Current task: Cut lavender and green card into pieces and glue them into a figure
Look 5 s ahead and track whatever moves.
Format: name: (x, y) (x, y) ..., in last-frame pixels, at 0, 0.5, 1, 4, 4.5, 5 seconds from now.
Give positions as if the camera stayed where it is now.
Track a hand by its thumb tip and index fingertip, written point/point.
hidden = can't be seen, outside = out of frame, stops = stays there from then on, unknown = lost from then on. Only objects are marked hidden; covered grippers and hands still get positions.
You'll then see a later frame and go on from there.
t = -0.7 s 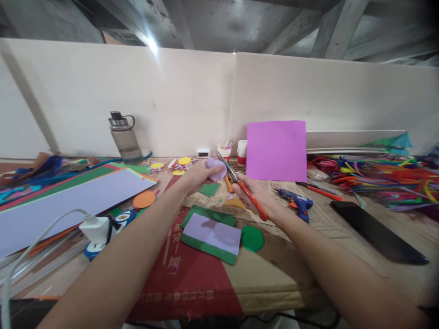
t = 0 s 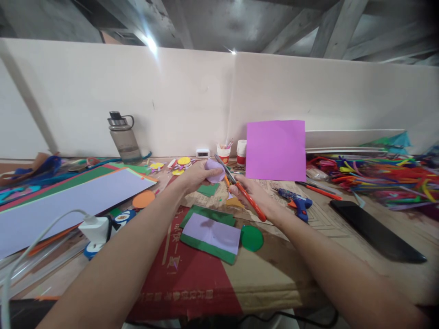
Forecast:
left hand: (226, 171)/(221, 171) (224, 164)/(219, 163) (229, 166)/(223, 165) (225, 158)/(222, 163) (228, 162)/(225, 165) (226, 163)/(223, 167)

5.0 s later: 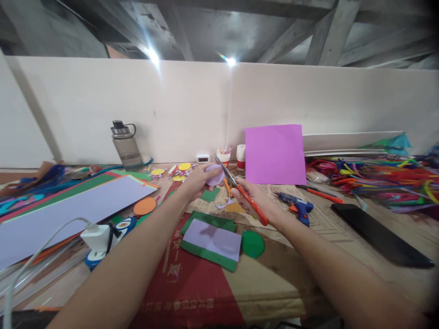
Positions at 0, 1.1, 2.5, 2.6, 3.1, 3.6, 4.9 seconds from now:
red and yellow handled scissors: (243, 191) hidden hidden (257, 198) (261, 204) stops
small lavender card disc: (215, 175) (215, 175) (214, 174) (215, 175) (203, 180) stops
left hand: (225, 169)/(223, 172) (223, 170)/(221, 174) (220, 172)/(215, 168) (221, 174)/(215, 170) (208, 178)/(204, 175) stops

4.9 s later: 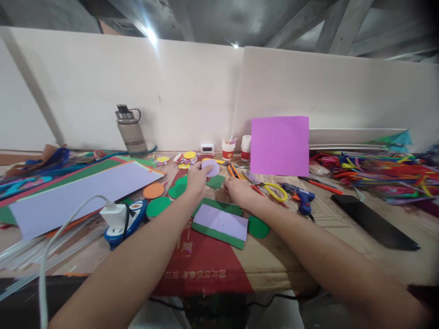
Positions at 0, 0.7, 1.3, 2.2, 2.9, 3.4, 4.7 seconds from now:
small lavender card disc: (210, 167) (210, 168) (221, 181) (219, 182) (221, 181) (226, 191) (226, 191)
left hand: (214, 166)/(210, 165) (213, 166)/(211, 164) (223, 180)/(221, 175) (216, 178)/(214, 174) (218, 179)/(217, 176) (225, 182)/(225, 182) (220, 169)/(220, 171)
right hand: (228, 190)/(226, 191) (226, 192)/(224, 193) (239, 185)/(238, 189) (232, 189)/(230, 190) (236, 186)/(235, 189) (230, 223)/(221, 218) (224, 228)/(225, 214)

